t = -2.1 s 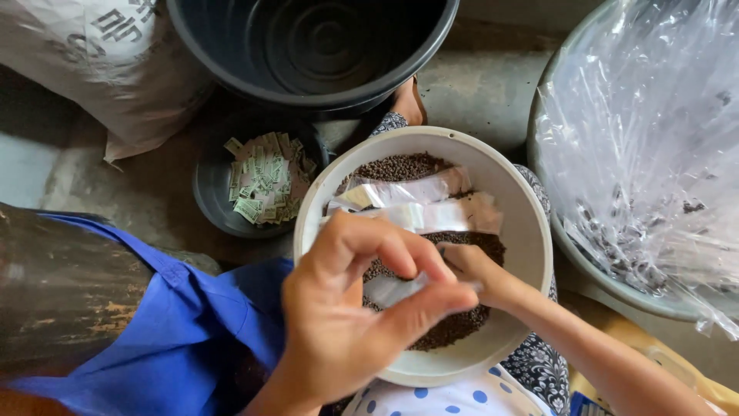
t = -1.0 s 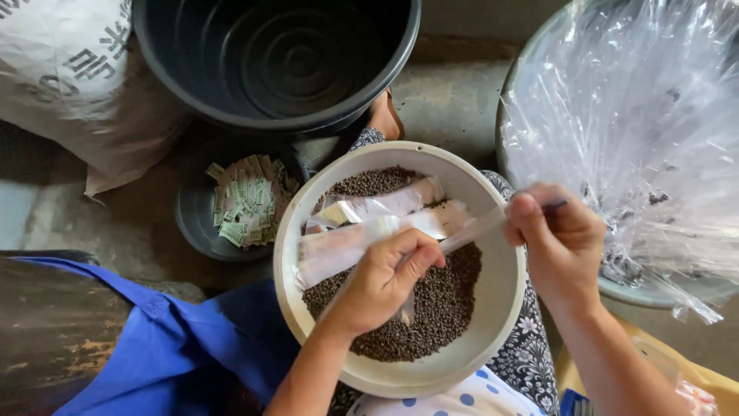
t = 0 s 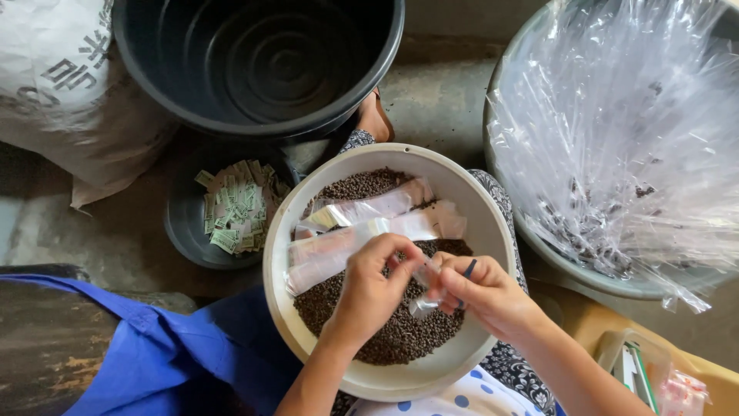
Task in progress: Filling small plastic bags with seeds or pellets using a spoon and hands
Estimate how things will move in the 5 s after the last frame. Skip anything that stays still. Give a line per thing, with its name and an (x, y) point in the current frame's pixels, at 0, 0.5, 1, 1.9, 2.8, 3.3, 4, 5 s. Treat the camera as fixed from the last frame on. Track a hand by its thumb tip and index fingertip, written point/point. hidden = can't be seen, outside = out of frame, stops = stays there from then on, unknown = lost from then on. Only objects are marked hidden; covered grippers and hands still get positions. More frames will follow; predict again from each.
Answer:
small blue plastic spoon: (466, 277) (493, 296) (476, 280) (443, 248) (449, 261) (446, 247) (443, 231) (513, 265)
small clear plastic bag: (425, 283) (416, 227) hidden hidden hidden hidden hidden hidden
small clear plastic bag: hidden hidden (384, 237) (387, 247) (385, 312) (413, 266) (431, 221) (430, 208)
left hand: (417, 263)/(419, 257) (370, 170)/(373, 177) (445, 240)/(450, 238) (407, 254)/(405, 227) (436, 319)/(415, 296) (454, 282)/(428, 249) (414, 263)/(429, 258) (371, 162)/(366, 148)
right hand: (444, 277)/(434, 298) (465, 285)/(460, 280) (583, 226)/(619, 205) (423, 262)/(416, 259) (450, 244)/(443, 261) (426, 288)/(412, 260) (430, 236)/(433, 242) (491, 256)/(487, 250)

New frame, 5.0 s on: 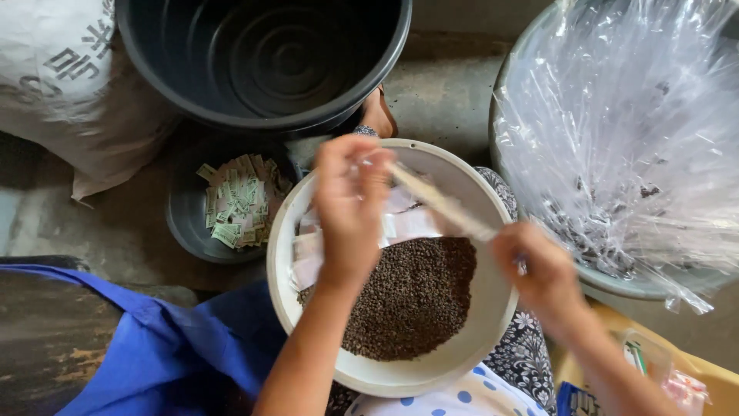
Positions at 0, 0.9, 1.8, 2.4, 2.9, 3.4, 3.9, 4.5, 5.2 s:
small blue plastic spoon: (520, 263) (441, 240) (471, 243) (556, 196) (455, 244) (472, 272) (502, 281) (481, 243) (450, 255)
small clear plastic bag: hidden (395, 247) (408, 286) (472, 229) (447, 228) (421, 281) (420, 208) hidden hidden
small clear plastic bag: hidden hidden hidden hidden hidden hidden hidden (375, 226) (415, 330)
left hand: (383, 156)/(377, 142) (420, 258)/(419, 243) (443, 300)/(418, 267) (426, 264)/(434, 278) (433, 262)/(447, 260) (418, 260)/(412, 255) (366, 158)/(368, 157) (451, 229)/(450, 223) (436, 319)/(421, 299)
right hand: (497, 255)/(493, 249) (423, 256)/(404, 225) (481, 234)/(461, 252) (532, 190)/(522, 196) (442, 233)/(438, 236) (455, 271)/(443, 286) (475, 274)/(472, 271) (491, 224)/(475, 210) (449, 231)/(444, 257)

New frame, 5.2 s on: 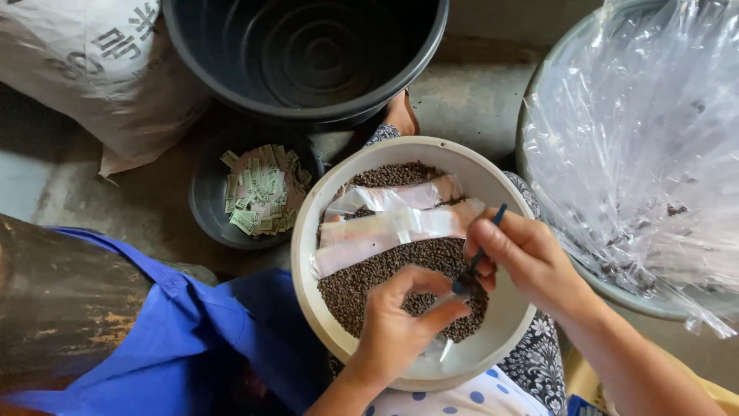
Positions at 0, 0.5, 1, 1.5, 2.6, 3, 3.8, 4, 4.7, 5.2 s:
small blue plastic spoon: (480, 252) (466, 291) (453, 328) (465, 263) hidden hidden (463, 269) (471, 265) (512, 250) (481, 277)
small clear plastic bag: (443, 324) (438, 257) (418, 262) (436, 256) (616, 191) hidden hidden hidden hidden hidden
small clear plastic bag: hidden hidden hidden hidden (403, 232) (432, 256) (442, 230) (440, 282) (427, 293) (429, 254)
left hand: (465, 314)/(451, 293) (497, 260)/(466, 237) (405, 228)/(414, 212) (438, 243)/(434, 228) (478, 234)/(486, 233) (493, 255)/(503, 245) (454, 232)/(451, 235) (493, 294)/(497, 280) (489, 314)/(472, 290) (501, 260)/(474, 240)
right hand: (482, 228)/(474, 254) (469, 259)/(461, 251) (460, 324)/(423, 299) (445, 274)/(440, 273) (621, 214)/(607, 213) (431, 240)/(423, 197) (471, 256)/(460, 218) (457, 260)/(445, 233) (511, 239)/(499, 255) (449, 280)/(439, 249)

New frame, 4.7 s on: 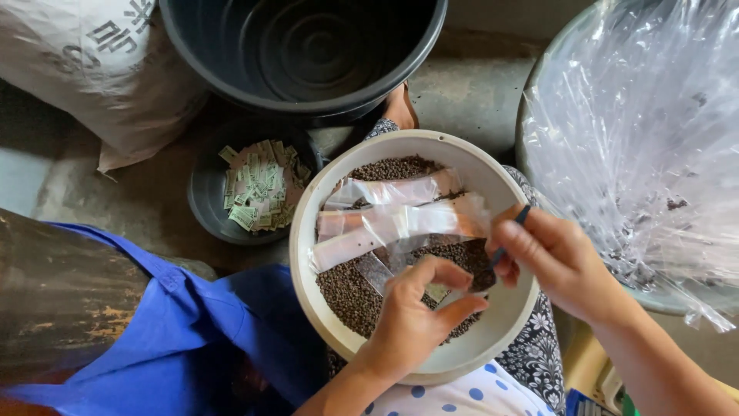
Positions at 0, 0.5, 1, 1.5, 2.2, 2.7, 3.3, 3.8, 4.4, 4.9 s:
small blue plastic spoon: (506, 243) (475, 271) (480, 311) (483, 238) (461, 299) (514, 294) (585, 234) (461, 236) (502, 250) (496, 282)
small clear plastic bag: (421, 287) (422, 247) (434, 255) (452, 250) (422, 279) (422, 208) hidden hidden hidden hidden
small clear plastic bag: hidden hidden hidden hidden hidden hidden (419, 260) (466, 275) (459, 301) (420, 260)
left hand: (483, 307)/(466, 284) (492, 252)/(464, 232) (421, 206)/(433, 203) (444, 230)/(457, 228) (287, 138)/(290, 145) (393, 160)/(398, 173) (430, 206)/(428, 209) (470, 308)/(445, 285) (476, 314)/(463, 290) (476, 264)/(452, 248)
right hand: (505, 232)/(493, 248) (444, 274)/(433, 244) (474, 288)/(444, 300) (455, 236)/(457, 238) (443, 296)/(438, 298) (485, 287)/(484, 281) (607, 210)/(571, 222) (454, 260)/(453, 255) (503, 233)/(494, 252) (461, 283)/(457, 263)

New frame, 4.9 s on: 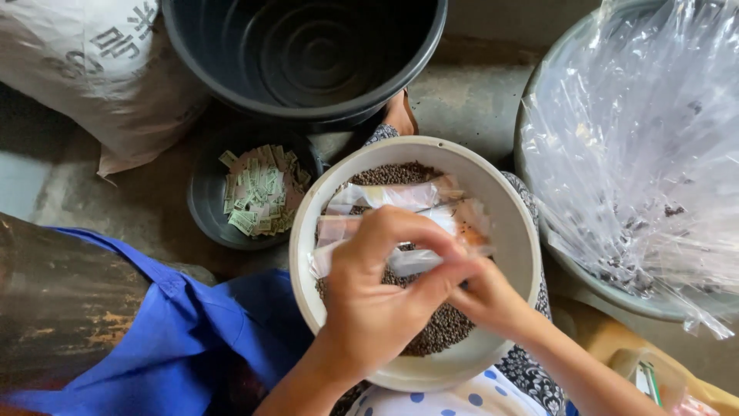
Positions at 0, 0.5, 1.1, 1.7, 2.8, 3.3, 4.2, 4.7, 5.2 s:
small blue plastic spoon: (492, 283) (486, 313) (468, 255) (484, 283) (552, 224) (509, 242) (529, 228) (544, 217) (560, 225)
small clear plastic bag: (416, 261) (433, 269) (439, 243) (442, 235) hidden hidden hidden hidden hidden
small clear plastic bag: hidden hidden hidden hidden (391, 220) (434, 258) (433, 305) (457, 264) (496, 241)
left hand: (472, 265)/(447, 249) (416, 212)/(420, 212) (437, 228)/(438, 207) (431, 207)/(432, 216) (453, 215)/(467, 218) (457, 212)/(467, 204) (458, 315)/(395, 283) (470, 275)/(456, 250) (468, 268)/(475, 277)
right hand: (458, 284)/(453, 264) (459, 306)/(447, 297) (451, 261)/(440, 256) (456, 266)/(454, 272) (562, 209)/(546, 215) (521, 230)/(509, 204) (450, 259)/(444, 261) (551, 214)/(526, 215) (528, 231)/(523, 228)

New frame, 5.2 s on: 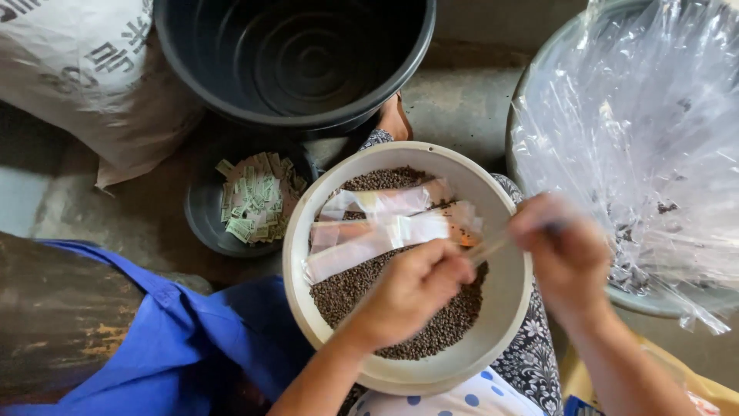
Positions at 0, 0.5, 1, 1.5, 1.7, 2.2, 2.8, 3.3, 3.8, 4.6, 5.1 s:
small blue plastic spoon: (554, 229) (525, 237) (500, 243) (477, 281) (476, 272) (635, 230) hidden hidden (554, 240) (456, 258) hidden
small clear plastic bag: (491, 245) (465, 246) (459, 254) (424, 223) (443, 214) (594, 192) hidden hidden hidden hidden hidden
small clear plastic bag: hidden hidden hidden hidden hidden hidden hidden (377, 207) (373, 239) (418, 307) (423, 277)
left hand: (463, 271)/(471, 280) (428, 259)/(453, 242) (452, 281)/(444, 267) (410, 185)/(408, 190) (439, 178)/(439, 176) (438, 149)/(430, 133) (390, 172)/(373, 149) (430, 209)/(446, 205) (439, 244)/(441, 241) (435, 319)/(415, 307) (450, 243)/(421, 226)
right hand: (523, 235)/(518, 232) (472, 257)/(465, 259) (474, 254)/(466, 249) (445, 273)/(447, 276) (449, 268)/(444, 272) (611, 219)/(612, 218) (515, 193)/(538, 179) (549, 196)/(575, 165) (565, 218)/(531, 226) (461, 232)/(451, 250) (422, 296)/(409, 288)

